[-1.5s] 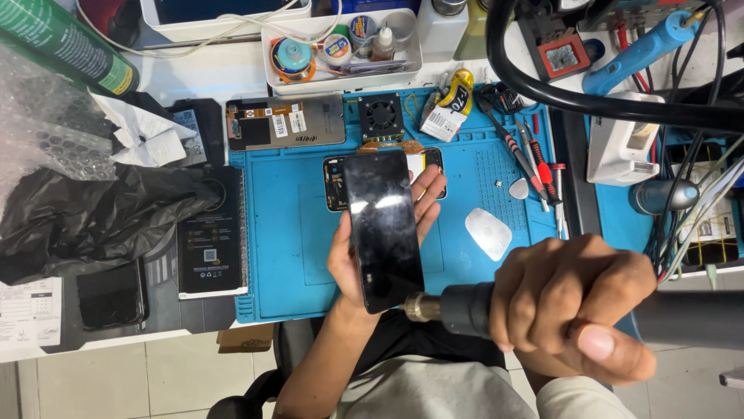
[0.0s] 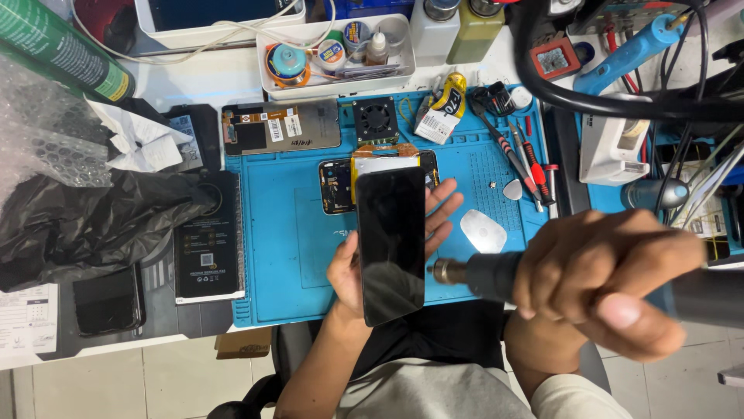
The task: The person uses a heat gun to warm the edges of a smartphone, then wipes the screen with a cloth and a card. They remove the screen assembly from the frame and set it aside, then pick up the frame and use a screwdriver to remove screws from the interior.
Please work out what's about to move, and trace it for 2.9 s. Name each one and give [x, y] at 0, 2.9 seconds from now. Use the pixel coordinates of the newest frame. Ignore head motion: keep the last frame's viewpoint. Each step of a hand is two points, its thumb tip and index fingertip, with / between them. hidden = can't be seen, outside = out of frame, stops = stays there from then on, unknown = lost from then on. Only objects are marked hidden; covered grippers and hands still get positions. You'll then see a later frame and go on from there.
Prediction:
black smartphone screen assembly: [391, 244] [414, 238]
left hand: [350, 228]/[427, 179] [400, 267]/[381, 198]

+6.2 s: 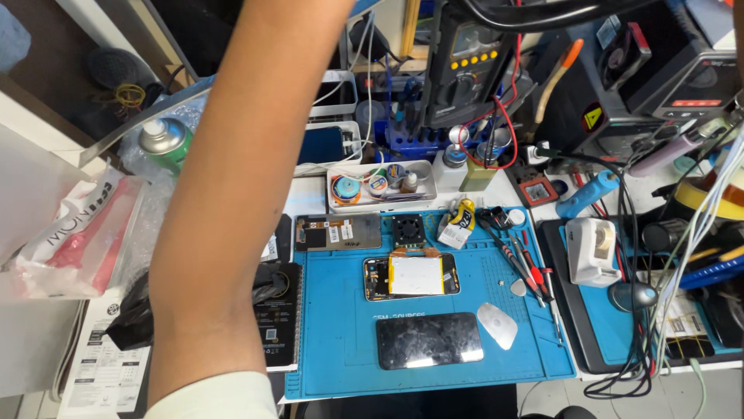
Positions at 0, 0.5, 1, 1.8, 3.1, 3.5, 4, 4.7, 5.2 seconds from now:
black smartphone screen assembly: [429, 340] [429, 340] [429, 340] [426, 331] [402, 305] [404, 300] [412, 302] [417, 291] [424, 307]
thin silver metal pry blade: [496, 325] [496, 325] [496, 325] hidden [495, 321] [492, 185] hidden hidden [520, 338]

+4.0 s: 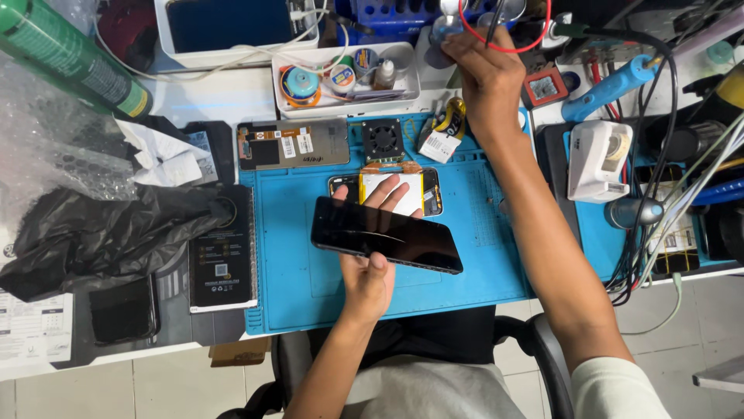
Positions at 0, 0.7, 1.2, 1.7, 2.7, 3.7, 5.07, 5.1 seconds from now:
black smartphone screen assembly: [386, 235] [392, 223] [400, 245] [403, 251] [406, 263] [418, 272] [408, 262] [409, 262]
thin silver metal pry blade: hidden hidden [511, 288] [515, 299] [494, 329] [503, 325] [470, 343] [471, 343]
left hand: [379, 259]/[346, 181] [398, 264]/[371, 176] [405, 308]/[386, 181] [403, 315]/[390, 183] [418, 327]/[394, 201] [435, 334]/[411, 212] [428, 316]/[386, 200] [429, 317]/[387, 198]
right hand: [462, 59]/[451, 45] [515, 163]/[525, 161] [490, 282]/[499, 265] [491, 288]/[502, 270] [470, 314]/[491, 295] [488, 312]/[501, 288] [456, 316]/[465, 300] [454, 315]/[465, 300]

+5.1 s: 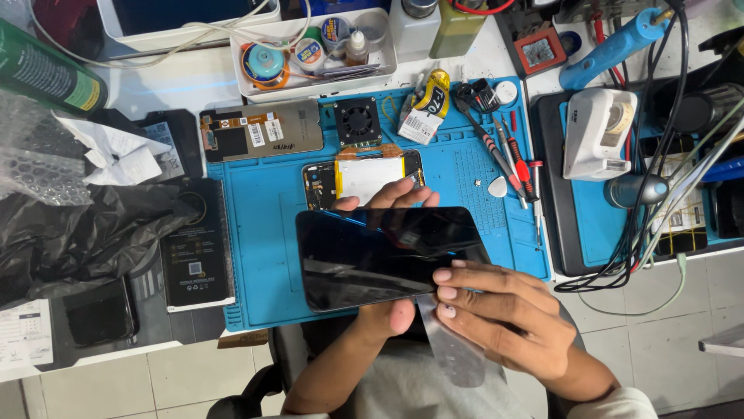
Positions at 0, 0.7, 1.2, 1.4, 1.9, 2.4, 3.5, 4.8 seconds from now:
black smartphone screen assembly: [391, 256] [286, 282] [304, 272] [313, 265] [329, 257] [332, 247] [334, 245] [341, 251]
thin silver metal pry blade: [452, 345] [364, 304] [379, 297] [388, 290] [401, 284] [389, 284] [322, 343] [386, 358]
white plastic card with orange print: hidden hidden [347, 71] [348, 64] [349, 34] [395, 7] [549, 185] [434, 357]
left hand: [400, 326]/[358, 193] [326, 322]/[241, 240] [343, 303]/[262, 233] [350, 293]/[270, 226] [360, 284]/[289, 217] [338, 287]/[299, 199] [277, 294]/[350, 187] [332, 332]/[342, 185]
right hand: [433, 317]/[442, 303] [394, 104]/[393, 85] [372, 78]/[371, 64] [373, 66]/[369, 59] [377, 32]/[383, 32] [429, 15]/outside [511, 209]/[529, 190] [418, 346]/[444, 335]

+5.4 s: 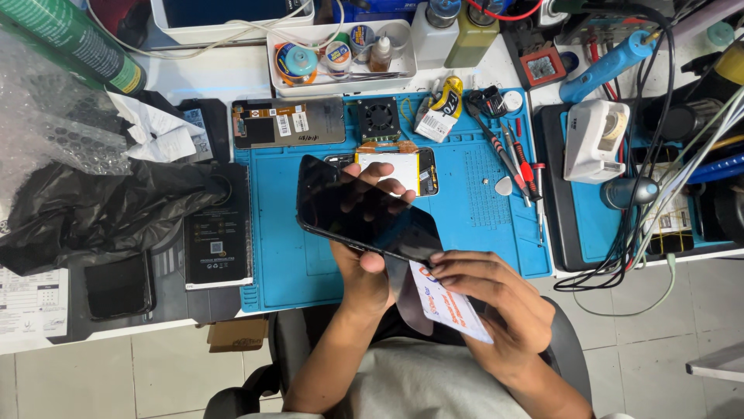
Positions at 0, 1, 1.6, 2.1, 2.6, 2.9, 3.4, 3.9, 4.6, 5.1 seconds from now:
black smartphone screen assembly: [369, 213] [361, 224] [363, 222] [328, 221] [319, 218] [346, 208] [356, 227] [381, 246] [402, 258] [406, 272]
thin silver metal pry blade: [408, 298] [411, 268] [512, 302] [461, 73] [382, 54] hidden hidden hidden hidden hidden
white plastic card with orange print: [449, 304] [398, 256] [403, 246] [362, 244] [351, 240] [371, 259] [412, 298] [443, 330] [446, 354] [464, 359]
left hand: [370, 269]/[358, 165] [375, 258]/[336, 186] [355, 232]/[338, 187] [299, 229]/[311, 186] [294, 225]/[305, 182] [326, 209]/[336, 170] [370, 276]/[330, 184] [414, 299]/[368, 195] [421, 271]/[389, 207] [444, 288]/[403, 207]
right hand: [432, 293]/[452, 277] [427, 280]/[443, 269] [511, 291]/[530, 287] [476, 66]/[487, 47] [388, 75]/[400, 52] [418, 260]/[413, 201] [421, 287]/[420, 252] [420, 312]/[428, 281] [414, 318]/[426, 297] [424, 314]/[444, 299]

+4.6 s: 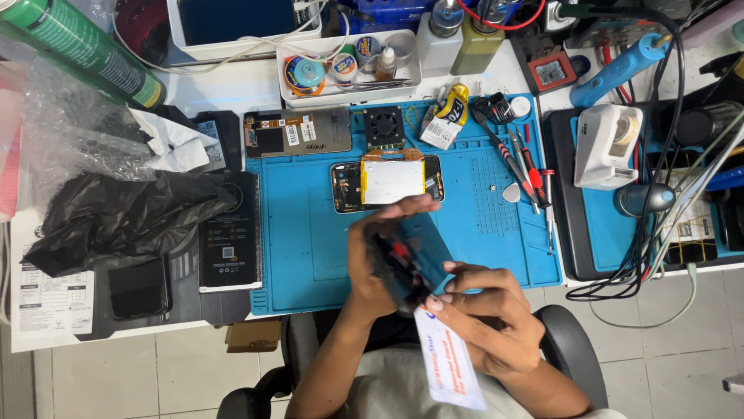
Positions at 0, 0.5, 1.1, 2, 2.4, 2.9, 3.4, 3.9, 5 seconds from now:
black smartphone screen assembly: [408, 261] [412, 275] [393, 282] [434, 299] [420, 289] [409, 284] [436, 246] [437, 241] [435, 253]
white plastic card with orange print: [449, 357] [468, 363] [398, 291] [395, 225] [410, 212] [459, 207] [532, 234] [515, 264] [496, 273]
left hand: [427, 274]/[396, 211] [450, 292]/[408, 211] [410, 310]/[447, 255] [398, 276]/[466, 279] [373, 271]/[440, 237] [358, 274]/[400, 205] [384, 264]/[416, 197] [394, 233]/[402, 215] [424, 263]/[422, 253]
right hand: [419, 320]/[430, 300] [430, 317]/[447, 303] [439, 298]/[440, 277] [411, 240]/[400, 223] [430, 229]/[423, 205] [469, 222]/[475, 201] [500, 241]/[506, 235] [492, 256]/[503, 251] [459, 258]/[482, 264]

